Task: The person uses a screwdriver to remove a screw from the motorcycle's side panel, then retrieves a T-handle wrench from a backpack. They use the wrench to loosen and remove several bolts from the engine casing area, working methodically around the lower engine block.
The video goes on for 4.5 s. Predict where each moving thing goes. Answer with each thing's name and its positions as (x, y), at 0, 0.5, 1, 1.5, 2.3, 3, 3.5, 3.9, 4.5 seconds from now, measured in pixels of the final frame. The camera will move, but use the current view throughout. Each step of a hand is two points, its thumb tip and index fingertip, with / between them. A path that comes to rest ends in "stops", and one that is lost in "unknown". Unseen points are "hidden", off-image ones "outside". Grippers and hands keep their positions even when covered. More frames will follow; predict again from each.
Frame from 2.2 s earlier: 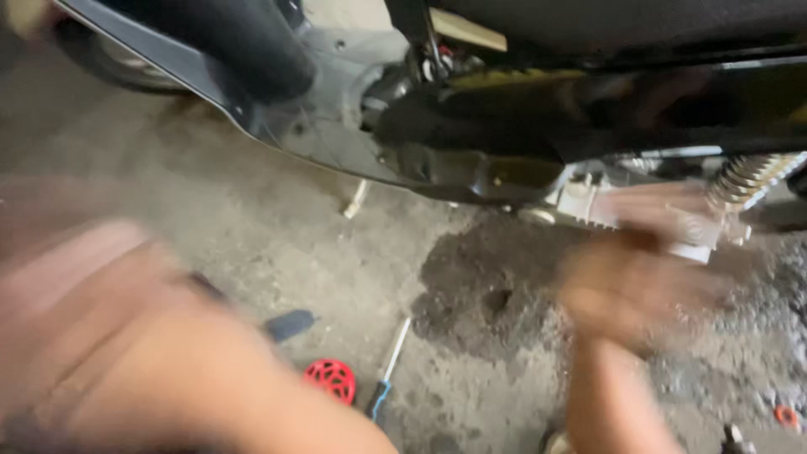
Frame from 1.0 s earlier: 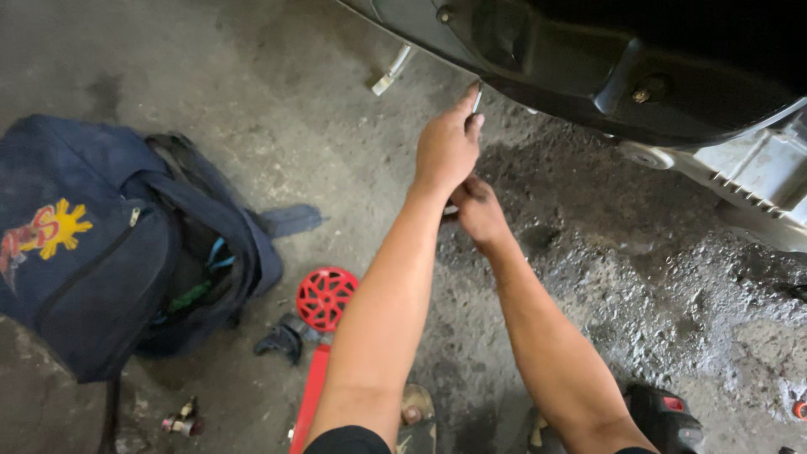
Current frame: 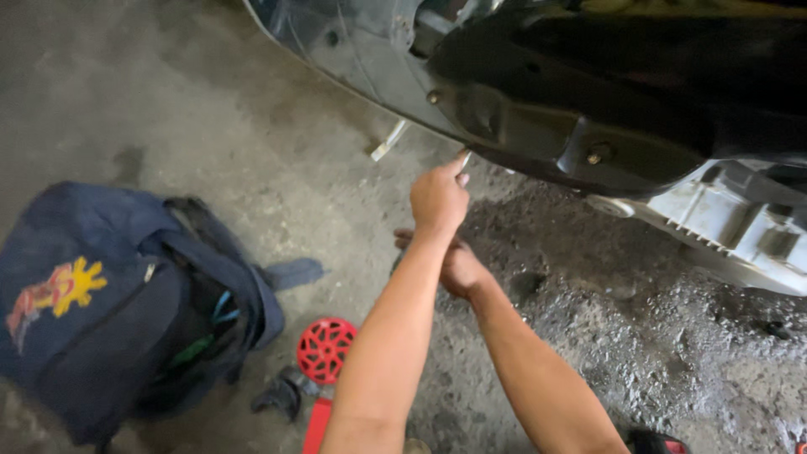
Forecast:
blue-handled screwdriver: (435, 208) (448, 206) (443, 197) (442, 199) (444, 213) (457, 388) stops
left hand: (462, 178)/(467, 153) (471, 166)/(471, 166) (470, 178)/(463, 176) (474, 176)/(467, 172) (478, 150)/(479, 152) (475, 141)/(477, 149) (462, 138)/(471, 142) stops
right hand: (427, 241)/(411, 229) (418, 242)/(420, 233) (430, 224)/(425, 212) (441, 210)/(436, 207) (451, 216)/(449, 212) (507, 230)/(506, 232) (556, 190)/(575, 171) stops

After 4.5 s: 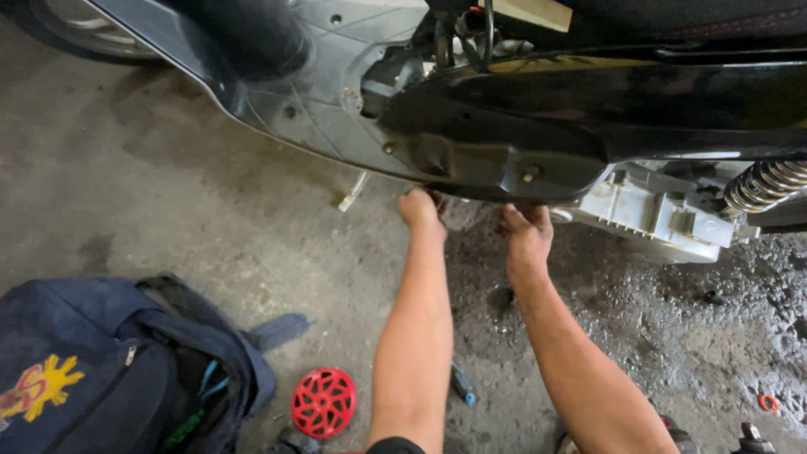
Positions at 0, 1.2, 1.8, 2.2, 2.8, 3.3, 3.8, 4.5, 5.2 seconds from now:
blue-handled screwdriver: (460, 381) (460, 381) (399, 367) (366, 393) (371, 395) (366, 370) stops
navy backpack: (129, 366) (129, 366) (129, 366) (129, 366) (105, 388) (101, 400) (95, 404) (123, 384) (130, 397)
scooter lower side panel: (473, 202) (458, 201) (449, 189) stops
left hand: (422, 180)/(429, 180) (326, 314)/(329, 312) (325, 383)/(325, 375) (294, 356)/(296, 359) (75, 451)/(41, 433) outside outside outside (11, 403)/(33, 405)
right hand: (508, 206)/(517, 195) (499, 230)/(504, 210) (390, 358)/(394, 334) (353, 373)/(358, 351) (339, 351)/(336, 338) (221, 380)/(212, 362) (161, 385)/(139, 354) (169, 331)/(113, 305) (284, 321)/(268, 296)

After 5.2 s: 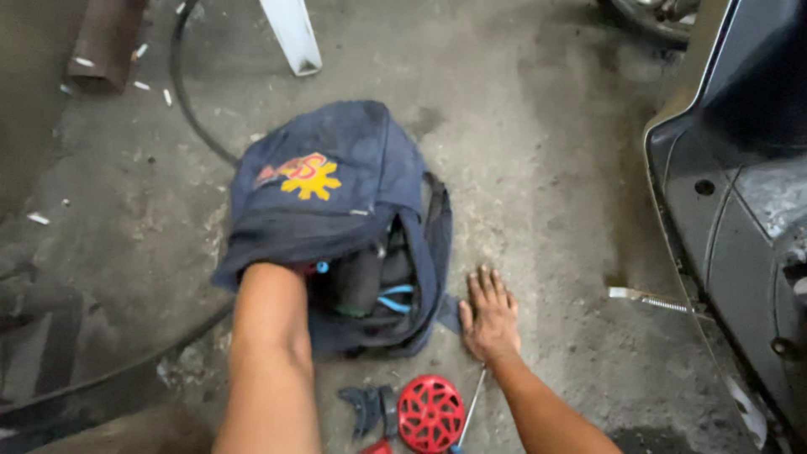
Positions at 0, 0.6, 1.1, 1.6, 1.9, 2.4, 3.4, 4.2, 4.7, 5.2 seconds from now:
navy backpack: (340, 227) (340, 229) (335, 232) (327, 233) (328, 230) (325, 252) (323, 260) (325, 257) (322, 264) (321, 250)
T-handle wrench: hidden hidden hidden hidden hidden hidden hidden (433, 403) (542, 354) (547, 367)
left hand: (310, 171)/(311, 180) (305, 174)/(307, 186) (291, 174)/(293, 187) (301, 172)/(301, 185) (307, 158)/(305, 166) (298, 252)/(300, 251) (272, 251)/(280, 273) (302, 272)/(270, 238) (303, 274)/(283, 256) (311, 258)/(302, 256)
right hand: (462, 303)/(473, 272) (463, 304)/(474, 274) (462, 307)/(474, 277) (461, 306)/(473, 276) (462, 305)/(473, 274) (460, 301)/(472, 271) (324, 274)/(308, 279) (457, 416)/(440, 425) (542, 378)/(561, 354) (541, 414)/(549, 390)

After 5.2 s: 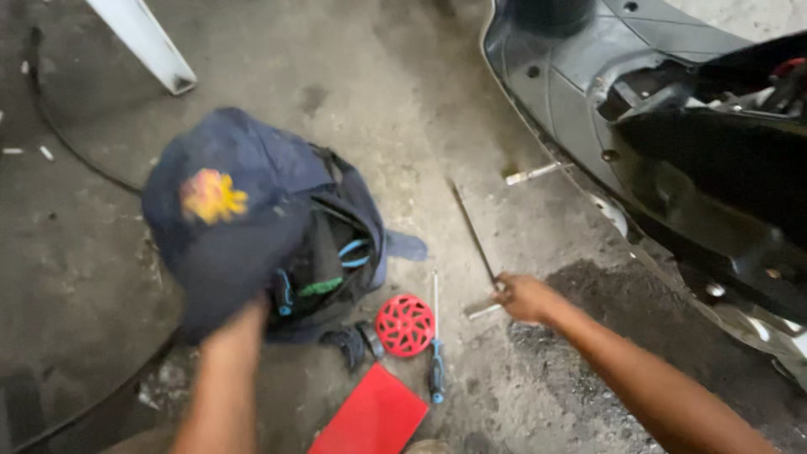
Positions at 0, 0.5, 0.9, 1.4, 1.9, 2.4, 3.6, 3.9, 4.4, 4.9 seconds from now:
navy backpack: (258, 227) (278, 236) (278, 236) (278, 236) (278, 236) (277, 232) hidden hidden hidden outside
T-handle wrench: hidden (380, 381) (409, 347) (416, 367) (382, 352) (396, 314) outside outside outside outside
left hand: (253, 242)/(245, 247) (377, 388)/(391, 386) (399, 355)/(400, 348) (307, 262)/(299, 247) (338, 326)/(321, 286) (196, 299)/(169, 283) outside outside outside outside
right hand: (496, 298)/(496, 280) (397, 346)/(374, 313) (391, 337)/(382, 328) (401, 354)/(384, 336) (378, 343)/(369, 325) (390, 336)/(386, 323) outside outside outside outside

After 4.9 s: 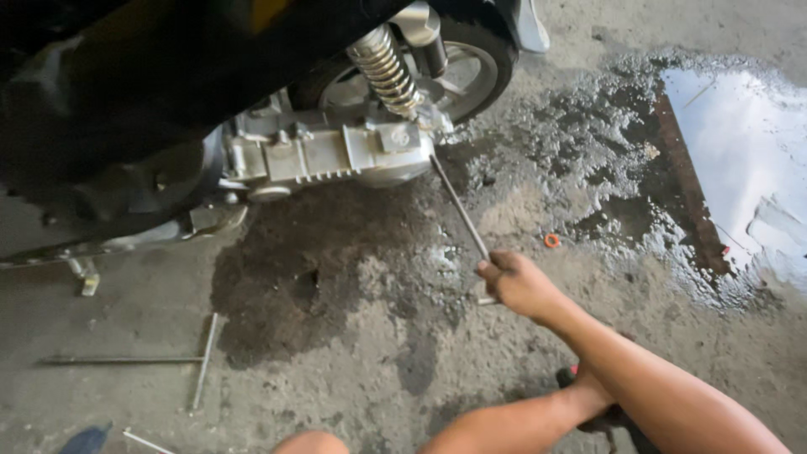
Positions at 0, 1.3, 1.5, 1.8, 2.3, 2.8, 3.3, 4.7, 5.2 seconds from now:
T-handle wrench: (469, 230) (441, 211) (448, 214) (442, 214) (435, 217) (441, 216) (442, 217) (430, 234) (433, 232)
black and red impact driver: (605, 401) (570, 390) stops
left hand: (629, 354)/(624, 347) (441, 254)/(440, 248) (460, 269)/(454, 257) (485, 280)/(461, 260) (439, 262)/(432, 243) (409, 249)/(395, 244) (381, 244)/(374, 238) (426, 178)/(424, 164) (428, 159)/(429, 135)
right hand: (480, 264)/(487, 278) (442, 243)/(439, 250) (450, 239)/(448, 247) (442, 227)/(438, 246) (425, 251)/(432, 249) (437, 253)/(440, 256) (421, 227)/(433, 238) (418, 218)/(414, 220) (423, 213)/(420, 210)

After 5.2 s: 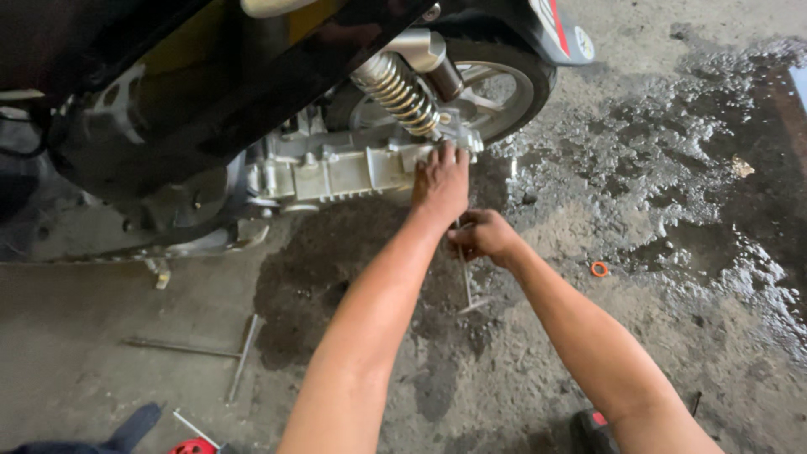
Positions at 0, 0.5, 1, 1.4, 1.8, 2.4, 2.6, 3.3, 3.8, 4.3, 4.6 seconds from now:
T-handle wrench: (462, 252) (466, 254) (467, 252) (467, 256) (472, 265) (462, 288) (444, 346) (357, 328) (291, 307) (261, 282) (270, 281)
scooter lower side panel: (202, 247) (202, 247) (202, 247) (202, 247) (202, 247) (202, 247) (202, 247) (202, 247) (197, 271) (185, 262) (187, 259)
left hand: (457, 178)/(459, 154) (455, 171)/(458, 152) (456, 177)/(457, 154) (457, 176)/(458, 163) (463, 183)/(463, 167) (448, 183)/(436, 167) (356, 234)/(356, 230) (249, 281)/(237, 259) (243, 236)/(268, 246) (245, 228)/(248, 207) (248, 239)/(243, 211)
right hand: (452, 233)/(450, 229) (450, 224)/(451, 222) (452, 214)/(447, 209) (451, 214)/(448, 205) (454, 221)/(454, 211) (443, 271)/(455, 262) (420, 338)/(425, 331) (358, 360)/(359, 343) (296, 358)/(306, 322) (263, 307)/(272, 280) (275, 304)/(281, 282)

